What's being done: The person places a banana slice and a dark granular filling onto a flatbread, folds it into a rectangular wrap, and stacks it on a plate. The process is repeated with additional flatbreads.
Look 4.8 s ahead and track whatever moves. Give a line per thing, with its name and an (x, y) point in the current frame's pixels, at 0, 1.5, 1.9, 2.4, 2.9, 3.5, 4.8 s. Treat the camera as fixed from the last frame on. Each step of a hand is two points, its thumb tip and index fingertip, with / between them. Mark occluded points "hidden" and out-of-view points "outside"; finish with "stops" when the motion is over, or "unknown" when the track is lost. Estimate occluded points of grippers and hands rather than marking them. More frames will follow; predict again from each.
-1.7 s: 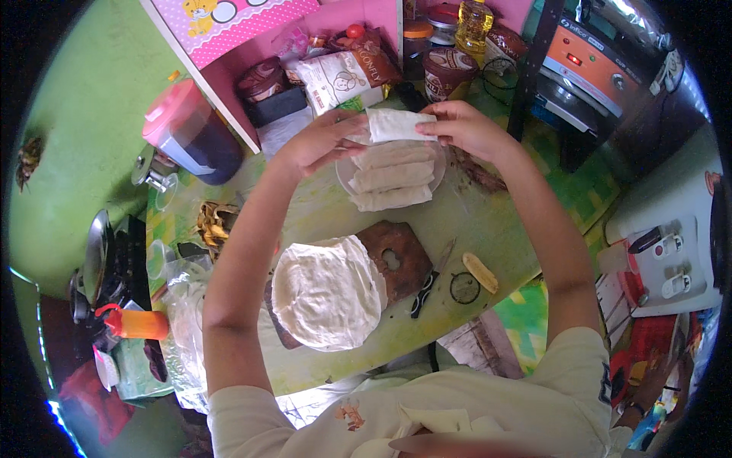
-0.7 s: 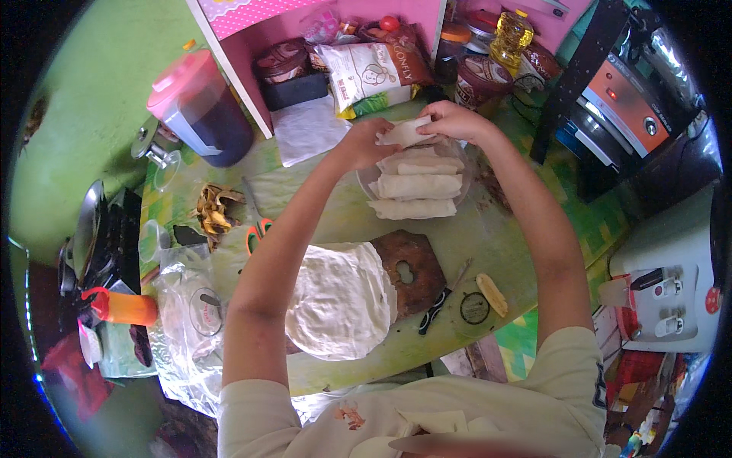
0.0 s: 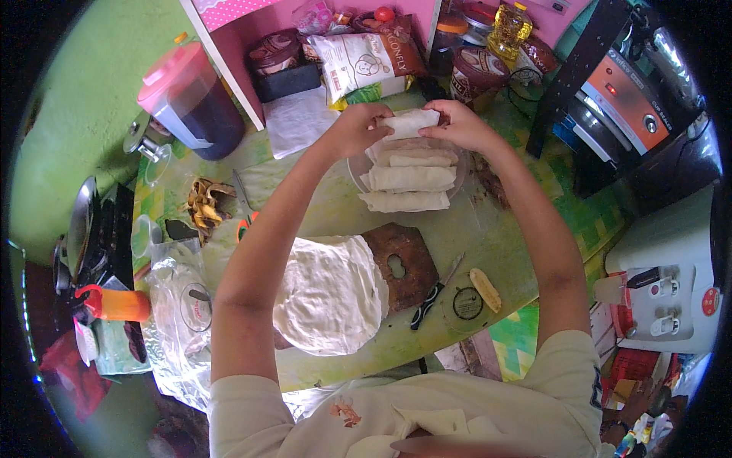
folded white wrap: (408, 124) (404, 133) (401, 135) stops
left hand: (391, 134)/(390, 120) (387, 142)/(388, 125) (386, 145)/(389, 131) (387, 136)/(390, 129) (339, 114)/(353, 99) (302, 340)/(292, 314) (322, 339)/(318, 332)
right hand: (419, 134)/(416, 116) (416, 144)/(412, 127) (418, 144)/(413, 128) (421, 132)/(418, 126) (457, 131)/(448, 116) (460, 285)/(466, 256) (425, 311)/(433, 296)

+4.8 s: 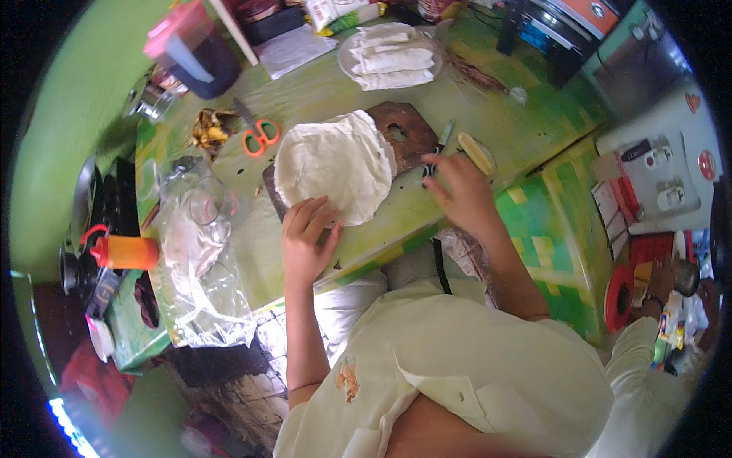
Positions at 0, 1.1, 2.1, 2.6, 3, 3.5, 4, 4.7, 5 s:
black-handled knife: (438, 150) (490, 145) (490, 161) (485, 158) (485, 160) (487, 162) (489, 162) (495, 143) (499, 165)
right hand: (432, 175)/(437, 158) (501, 166)/(500, 151) (498, 186)/(494, 167) (496, 188)/(491, 169) (496, 187)/(491, 170) (497, 189)/(491, 170) (501, 182)/(497, 169) (516, 178)/(508, 160) (519, 198)/(514, 178)

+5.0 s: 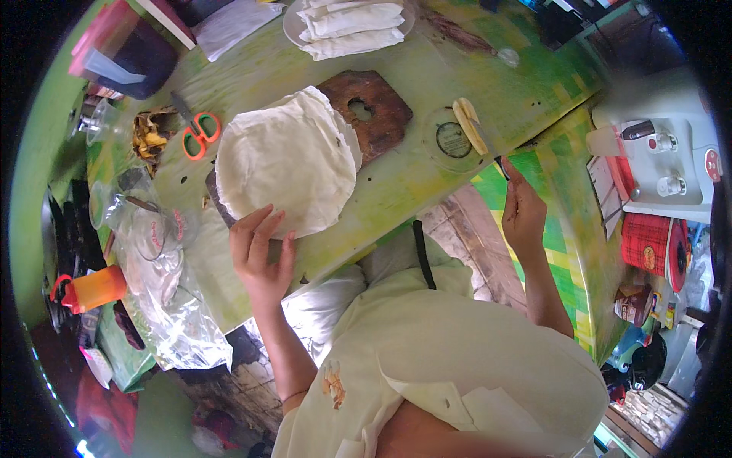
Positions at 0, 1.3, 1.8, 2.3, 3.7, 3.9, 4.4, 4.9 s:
black-handled knife: (495, 158) (482, 161) (496, 101) (449, 78) stops
banana slice: (468, 128) (468, 128) (468, 128) (464, 121) (314, 178) (291, 182) (295, 181) (272, 192)
left hand: (289, 232)/(280, 215) (293, 235)/(282, 221) (294, 234)/(284, 219) (301, 234)/(290, 222) (274, 228)/(268, 218) (277, 228)/(269, 217) (294, 224)/(278, 203) (234, 246)/(216, 233)
right hand: (510, 182)/(505, 158) (503, 174)/(491, 157) (512, 117)/(516, 93) (456, 126)/(468, 112) (337, 176)/(321, 166) (323, 198)/(309, 185) (328, 175)/(313, 159) (284, 160)/(271, 145)

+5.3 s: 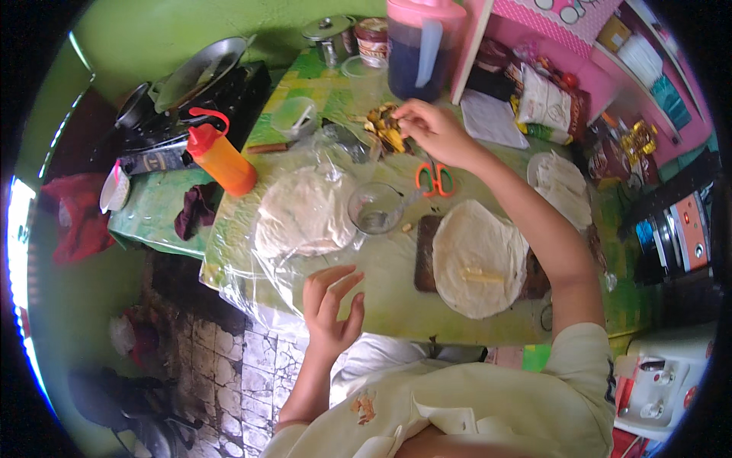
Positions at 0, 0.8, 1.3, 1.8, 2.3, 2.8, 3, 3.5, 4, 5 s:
clear plastic tub of chocolate sprinkles: (295, 118) (290, 85) (419, 285) (472, 296) (473, 288) (471, 273) (469, 270) (448, 268) (409, 257) (411, 257)
small white plastic spoon: (301, 119) (297, 85) (429, 285) (471, 297) (489, 277) (479, 286) (475, 290) (478, 278) (478, 275) (503, 274)
left hand: (357, 293)/(357, 276) (339, 292)/(299, 266) (432, 328)/(388, 239) (471, 324)/(465, 252) (476, 305)/(477, 254) (468, 288)/(470, 246) (462, 287)/(465, 244) (450, 285)/(432, 236) (433, 277)/(380, 234) unknown
right hand: (399, 125)/(394, 118) (314, 89)/(310, 87) (465, 267)/(468, 240) (507, 281)/(494, 266) (517, 286)/(521, 280) (496, 295)/(494, 292) (488, 295)/(484, 298) (498, 282)/(490, 292) (496, 280)/(490, 285) (520, 287)/(520, 285)

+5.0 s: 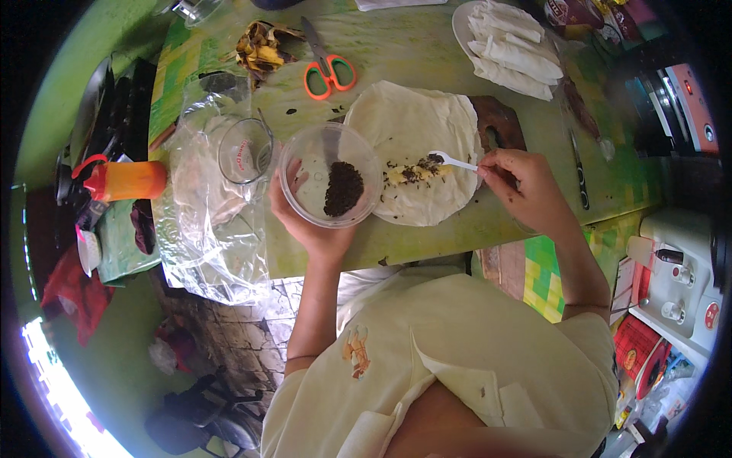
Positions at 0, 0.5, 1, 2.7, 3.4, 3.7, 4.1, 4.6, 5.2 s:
clear plastic tub of chocolate sprinkles: (330, 176) (332, 176) (348, 178) (175, 184) stops
small white plastic spoon: (454, 161) (447, 166) (394, 173) hidden hidden hidden hidden hidden hidden
thin round flatbread sheet: (413, 152) (413, 152) (413, 152) (412, 154) (409, 145) (407, 144) (406, 137) stops
right hand: (481, 174)/(481, 172) (468, 173)/(469, 172) (441, 175)/(436, 159) (448, 223)/(445, 214) (450, 198)/(455, 187) (449, 197)/(455, 183) (437, 159)/(436, 145) (446, 178)/(446, 163) (457, 171)/(470, 175)

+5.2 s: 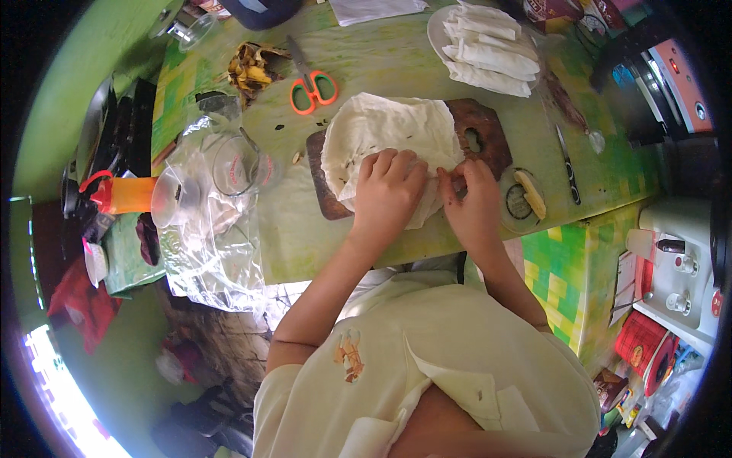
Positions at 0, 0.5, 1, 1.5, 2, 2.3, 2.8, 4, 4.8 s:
left hand: (419, 181)/(421, 167) (414, 173)/(411, 164) (406, 186)/(402, 166) (402, 188)/(398, 169) (397, 192)/(398, 174) (401, 198)/(403, 183) (404, 196)/(404, 180) stops
right hand: (439, 175)/(454, 177) (433, 162)/(447, 169) (421, 165)/(422, 151) (422, 160)/(427, 146) (432, 163)/(445, 146) (436, 164)/(449, 148) (432, 122)/(437, 117) (448, 175)/(463, 163) (419, 164)/(425, 145)

